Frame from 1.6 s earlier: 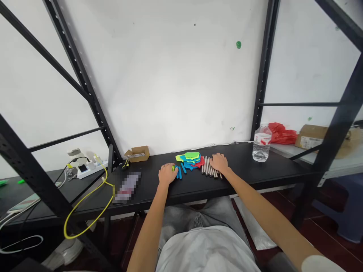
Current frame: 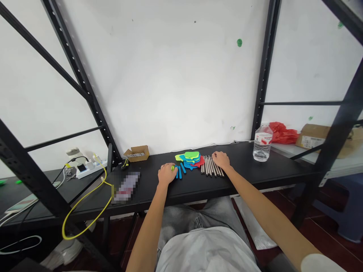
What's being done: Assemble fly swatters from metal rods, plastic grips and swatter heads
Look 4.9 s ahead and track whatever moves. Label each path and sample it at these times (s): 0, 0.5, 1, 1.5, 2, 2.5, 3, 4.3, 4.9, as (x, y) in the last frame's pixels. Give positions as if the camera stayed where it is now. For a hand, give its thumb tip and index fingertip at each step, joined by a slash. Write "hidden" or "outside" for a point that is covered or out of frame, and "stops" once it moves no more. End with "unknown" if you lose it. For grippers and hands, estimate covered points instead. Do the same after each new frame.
metal rod: hidden hidden hidden (222, 170) (224, 169) (221, 167) hidden (193, 160) (191, 164)
yellow plastic grip: hidden hidden hidden hidden hidden (171, 163) (171, 163) (178, 166) (179, 168)
left hand: (175, 168)/(175, 166) (176, 168)/(175, 166) (176, 168)/(176, 166) (174, 168)/(174, 164) (171, 167)/(173, 164) (172, 164)/(173, 159) (172, 164)/(173, 159) (179, 167)/(182, 163) (183, 169)/(184, 165)
right hand: (214, 155)/(214, 156) (208, 158)/(209, 155) (208, 157)/(210, 157) (211, 154)/(211, 155) (217, 153)/(216, 152) (218, 158)/(222, 159) unknown

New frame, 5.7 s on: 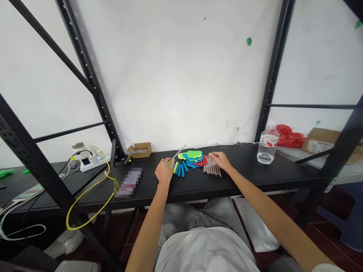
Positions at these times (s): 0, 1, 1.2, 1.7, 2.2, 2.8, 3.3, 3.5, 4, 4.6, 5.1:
metal rod: (178, 153) (174, 150) (173, 151) (172, 150) (172, 150) (172, 150) (172, 150) (172, 150) (177, 154) (185, 159) (186, 157)
yellow swatter head: (183, 156) (183, 156) (183, 156) (183, 156) (183, 156) (183, 156) (182, 156) (185, 152) (193, 143) (202, 143) (203, 143)
left hand: (173, 160)/(172, 160) (170, 161)/(171, 156) (170, 161)/(171, 157) (169, 160)/(170, 158) (169, 160)/(170, 157) (169, 160)/(170, 158) (169, 160)/(170, 158) (169, 160)/(170, 158) (173, 162)/(174, 161) (181, 163)/(180, 166) (181, 162)/(180, 165)
right hand: (210, 153)/(209, 160) (203, 157)/(202, 158) (191, 159)/(190, 160) (178, 163)/(182, 164) (174, 163)/(178, 164) (178, 159)/(185, 158) (174, 162)/(182, 163) (174, 158)/(181, 158) (197, 142)/(199, 136) (202, 147)/(203, 148) (198, 150)/(200, 147)

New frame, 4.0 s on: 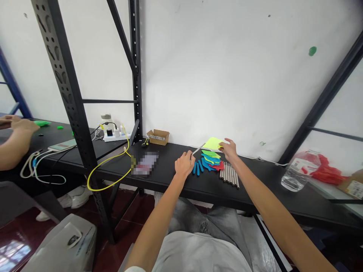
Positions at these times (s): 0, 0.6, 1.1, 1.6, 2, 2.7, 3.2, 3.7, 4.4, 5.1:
metal rod: (198, 150) (204, 157) (206, 156) (205, 156) (205, 156) (202, 157) (202, 158) (197, 149) (180, 151) (183, 155)
yellow swatter head: (213, 144) (224, 147) (226, 146) (225, 147) (226, 147) (222, 148) (222, 148) (209, 138) (186, 141) (189, 149)
left hand: (192, 157)/(192, 156) (200, 160)/(197, 162) (200, 159)/(197, 162) (199, 159)/(197, 161) (198, 159)/(197, 162) (198, 159)/(196, 161) (198, 160)/(197, 162) (190, 158)/(193, 151) (180, 160)/(180, 155) (181, 158)/(179, 160)
right hand: (220, 144)/(223, 139) (224, 150)/(225, 152) (221, 152)/(222, 150) (219, 153)/(220, 148) (219, 154)/(220, 148) (215, 154)/(217, 148) (214, 155)/(215, 152) (221, 152)/(220, 153) (218, 156)/(215, 157) (221, 158)/(219, 160)

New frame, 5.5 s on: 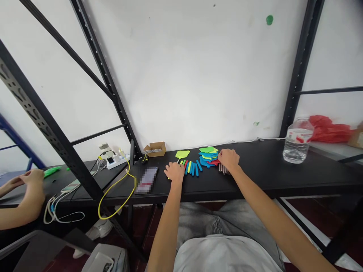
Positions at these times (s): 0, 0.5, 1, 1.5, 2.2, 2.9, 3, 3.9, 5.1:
metal rod: hidden hidden (238, 170) (239, 174) (215, 152) (207, 154) (207, 154) (204, 156) (198, 148)
yellow plastic grip: (182, 162) (183, 161) (183, 160) (184, 159) (189, 160) (191, 159) (191, 160) (192, 160) (187, 157)
left hand: (179, 165)/(178, 167) (179, 162)/(180, 163) (181, 161)/(181, 161) (183, 161)/(183, 161) (187, 162)/(190, 159) (187, 162)/(191, 158) (187, 162)/(191, 159) (187, 162)/(192, 159) (184, 160)/(187, 157)
right hand: (221, 153)/(221, 155) (224, 155)/(226, 155) (232, 155)/(233, 155) (236, 162)/(239, 163) (228, 148)/(228, 149) (220, 151)/(221, 152) (220, 150)/(221, 152) (209, 152)/(211, 155) (214, 152)/(216, 154)

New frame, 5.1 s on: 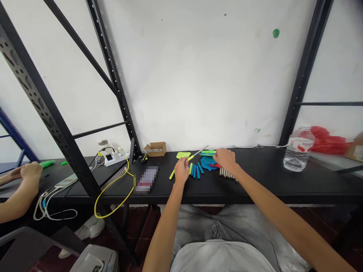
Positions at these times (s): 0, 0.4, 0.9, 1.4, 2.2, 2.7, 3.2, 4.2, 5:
metal rod: (201, 150) (201, 150) (206, 154) (207, 157) (205, 157) (175, 160) stops
metal rod: hidden (235, 172) (235, 172) (235, 172) (235, 172) (235, 172) (236, 170) (213, 149) (210, 151)
yellow plastic grip: (190, 158) (190, 158) (192, 159) (193, 161) (195, 161) (184, 165) (175, 168) stops
green plastic grip: hidden hidden hidden hidden hidden (186, 164) (186, 164) (197, 159) (197, 160)
yellow swatter head: (209, 152) (219, 147) (225, 160) (230, 163) (218, 152) (175, 154) stops
left hand: (186, 161)/(189, 158) (186, 161)/(190, 158) (187, 161)/(192, 158) (188, 163)/(194, 160) (191, 162)/(193, 160) (176, 167)/(178, 164) (185, 167)/(184, 165) (190, 163)/(194, 162) (193, 165)/(195, 162)
right hand: (216, 155)/(218, 157) (224, 135)/(223, 137) (216, 151)/(216, 153) (217, 156)/(219, 158) (216, 153)/(213, 148) (232, 158)/(232, 159) (233, 165)/(234, 164) (223, 142)/(225, 142) (219, 142)/(222, 143)

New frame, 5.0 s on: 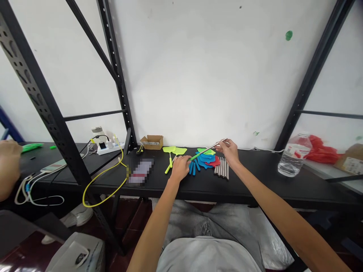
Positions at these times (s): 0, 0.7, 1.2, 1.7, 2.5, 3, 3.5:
metal rod: (209, 149) (201, 142) (197, 143) (196, 144) (199, 144) (199, 147) (197, 149)
green swatter head: (204, 150) (204, 150) (200, 150) (213, 126) (214, 125) (216, 124) (210, 126)
right hand: (219, 141)/(221, 142) (202, 152)/(203, 148) (204, 154)/(203, 151) (212, 131)/(210, 133) (212, 130)/(208, 130) (212, 131)/(210, 133) (206, 133)/(204, 137)

